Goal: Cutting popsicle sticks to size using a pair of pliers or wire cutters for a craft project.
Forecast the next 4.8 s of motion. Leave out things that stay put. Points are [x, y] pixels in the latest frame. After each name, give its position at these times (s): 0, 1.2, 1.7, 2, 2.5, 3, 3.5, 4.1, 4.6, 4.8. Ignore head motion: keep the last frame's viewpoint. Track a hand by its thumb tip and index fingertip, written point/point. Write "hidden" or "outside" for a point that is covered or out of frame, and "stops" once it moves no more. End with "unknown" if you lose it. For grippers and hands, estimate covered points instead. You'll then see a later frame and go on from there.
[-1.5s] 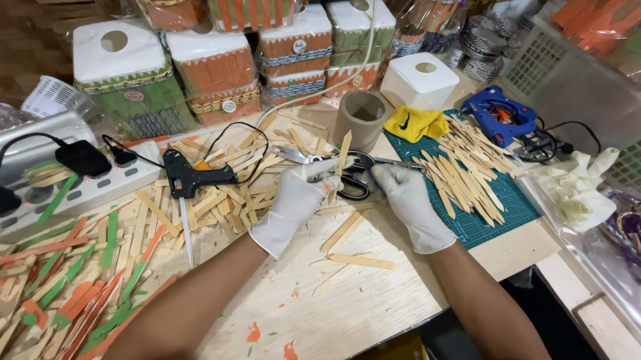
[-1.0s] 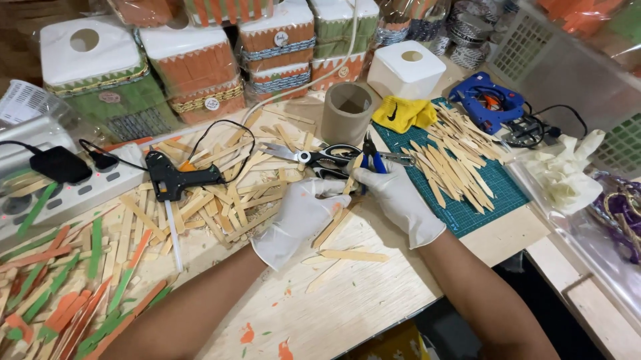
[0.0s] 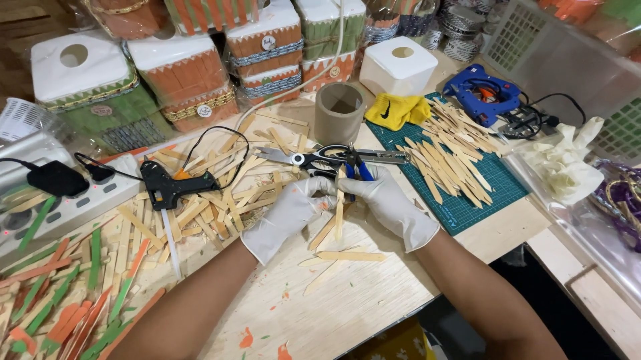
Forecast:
blue-handled wire cutters: [356, 166] [373, 157] [340, 173] [340, 173] [341, 172] [344, 174] [374, 157] [373, 159] [342, 176] [343, 177]
pointed wooden popsicle stick: [340, 204] [346, 169] [311, 157] [314, 158] [318, 158] [317, 160] [324, 164] [346, 180] [315, 163] [315, 163]
left hand: [343, 202]/[340, 193] [345, 196]/[341, 184] [323, 177]/[313, 166] [326, 179]/[315, 168] [329, 178]/[317, 167] [324, 179]/[316, 169] [333, 180]/[323, 169] [343, 196]/[339, 186] [320, 177]/[312, 167] [320, 176]/[311, 167]
right hand: [324, 181]/[337, 180] [352, 163]/[356, 166] [334, 181]/[350, 158] [335, 182]/[353, 159] [337, 180]/[353, 157] [338, 180]/[354, 163] [359, 160]/[372, 147] [340, 171]/[351, 173] [336, 182]/[350, 164] [335, 182]/[351, 163]

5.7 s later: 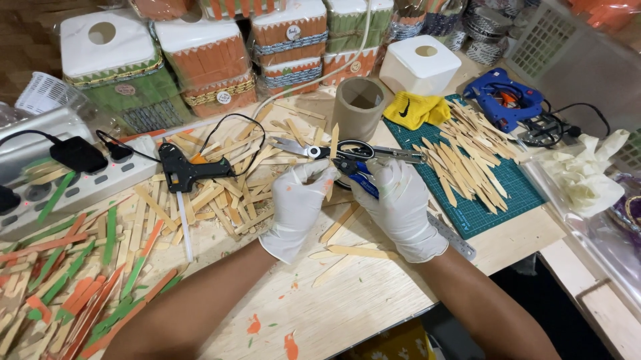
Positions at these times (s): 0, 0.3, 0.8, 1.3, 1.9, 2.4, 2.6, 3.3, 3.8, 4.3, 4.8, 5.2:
blue-handled wire cutters: [360, 175] [388, 161] [393, 155] [374, 172] [372, 173] [362, 177] [365, 176] [368, 176] [429, 189] [571, 186] [576, 174] [599, 188]
pointed wooden popsicle stick: [333, 159] [336, 164] [362, 190] [337, 166] [343, 173] [335, 170] [338, 167] [342, 160] [366, 148] [513, 189] hidden hidden
left hand: [339, 173]/[331, 163] [340, 176]/[332, 167] [359, 201]/[362, 191] [338, 169]/[336, 161] [340, 177]/[338, 168] [335, 171]/[335, 165] [345, 176]/[339, 164] [347, 176]/[341, 166] [350, 178]/[343, 164] [352, 188]/[354, 175] stops
right hand: [354, 178]/[368, 165] [377, 162]/[397, 150] [354, 175]/[364, 165] [340, 191]/[345, 175] [347, 193]/[351, 187] [339, 192]/[343, 176] [334, 190]/[339, 175] [349, 175]/[351, 168] [369, 176]/[378, 163] [510, 190]/[517, 181] [508, 175]/[517, 169] [536, 183]/[543, 180]

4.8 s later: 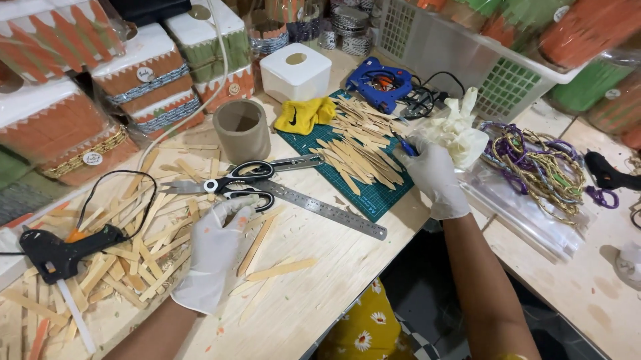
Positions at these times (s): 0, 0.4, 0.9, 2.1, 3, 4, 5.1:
blue-handled wire cutters: [407, 146] [427, 152] [381, 185] [353, 216] [185, 268] stops
pointed wooden popsicle stick: hidden hidden hidden [258, 209] [206, 198] [176, 192] [184, 191]
black-and-white scissors: [225, 187] [225, 187] [225, 187] [225, 187] [225, 183] [213, 215] [213, 220]
left hand: [253, 210]/[251, 196] [253, 211]/[251, 199] [224, 202]/[226, 199] [243, 229]/[237, 221] [211, 222]/[207, 214] [190, 215]/[183, 210] [194, 215]/[184, 207]
right hand: [391, 151]/[399, 144] [414, 152]/[419, 148] [383, 170]/[391, 157] [363, 188]/[368, 166] [250, 199]/[251, 179] [212, 252]/[230, 234] [216, 251]/[230, 247]

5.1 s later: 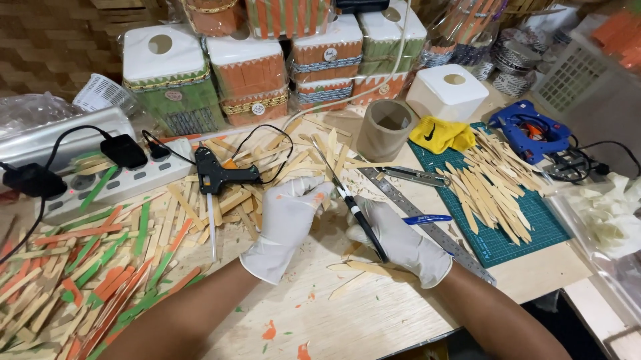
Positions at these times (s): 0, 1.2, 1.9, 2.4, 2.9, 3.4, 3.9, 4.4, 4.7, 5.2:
pointed wooden popsicle stick: [330, 164] [323, 162] [327, 167] [328, 170] [329, 170] [332, 168] [336, 167] [339, 170] stops
left hand: [331, 188]/[323, 178] [324, 182]/[318, 175] [331, 185]/[325, 178] [335, 184]/[325, 174] [334, 188]/[324, 177] [320, 178]/[322, 176] [335, 179]/[336, 187] [340, 200]/[341, 187] [335, 193]/[337, 185] [331, 182]/[335, 184]
right hand: [341, 227]/[350, 229] [344, 237]/[351, 222] [351, 232]/[356, 226] [351, 230]/[362, 230] [341, 227]/[359, 227] [343, 225]/[359, 222] [346, 227]/[358, 221] [357, 229]/[349, 219] [354, 236]/[351, 216] [348, 229]/[357, 219]

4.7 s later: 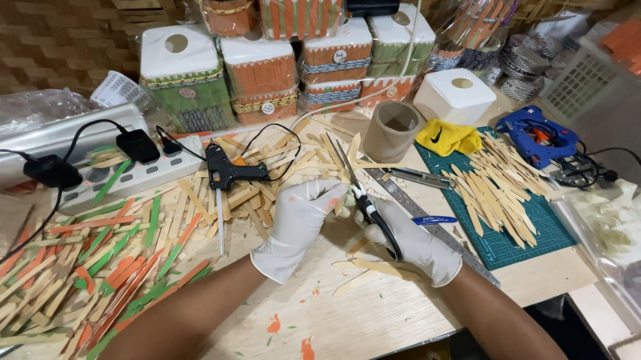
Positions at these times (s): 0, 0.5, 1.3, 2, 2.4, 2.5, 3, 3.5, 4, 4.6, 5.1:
pointed wooden popsicle stick: [349, 170] [349, 170] [358, 181] [353, 181] [331, 158] [337, 161] [339, 164] [339, 164] [338, 164] [333, 157] [342, 163]
black-and-white scissors: [362, 198] [364, 196] [404, 165] [401, 163] [358, 197] [355, 200] [354, 203] [354, 203] [354, 203] [361, 197] [359, 200]
left hand: [343, 191]/[344, 183] [339, 179]/[342, 182] [349, 197]/[350, 190] [359, 203]/[352, 189] [333, 176]/[325, 167] [338, 181]/[328, 171] [346, 184]/[335, 177] [349, 182]/[337, 177] [345, 183]/[335, 178] [337, 178]/[325, 168] [348, 185]/[337, 174]
right hand: [360, 234]/[357, 215] [354, 227]/[363, 218] [373, 188]/[380, 181] [369, 181]/[379, 178] [352, 224]/[355, 213] [350, 227]/[348, 222] [350, 231]/[348, 226] [344, 230]/[349, 229] [335, 231]/[346, 234] [353, 229]/[353, 219] [356, 227]/[358, 225]

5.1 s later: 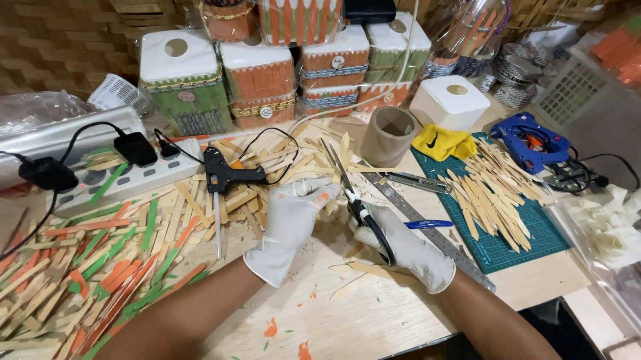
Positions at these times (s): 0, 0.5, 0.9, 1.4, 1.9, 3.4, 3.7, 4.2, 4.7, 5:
blue-handled wire cutters: [423, 225] [423, 225] [423, 225] [423, 225] [423, 225] [349, 190] [352, 189] [352, 192] stops
pointed wooden popsicle stick: [340, 168] [339, 169] [338, 170] [325, 173] [319, 180] [337, 178] [341, 178] [341, 185] [346, 193] [347, 195]
black-and-white scissors: [356, 204] [355, 205] [355, 205] [349, 197] [369, 170] [354, 169] stops
left hand: [346, 190]/[334, 178] [344, 189]/[333, 178] [344, 191]/[333, 179] [328, 187]/[323, 178] [322, 188]/[317, 182] [342, 198]/[331, 187] [344, 201]/[334, 190] [343, 199]/[336, 188] [355, 213]/[353, 209] [348, 211]/[352, 215]
right hand: [353, 231]/[355, 230] [351, 232]/[356, 231] [347, 231]/[358, 232] [342, 226]/[359, 219] [371, 196]/[388, 180] [361, 208]/[363, 192] [364, 206]/[362, 193] [371, 200]/[367, 208] [375, 205]/[361, 195] [375, 207]/[360, 206]

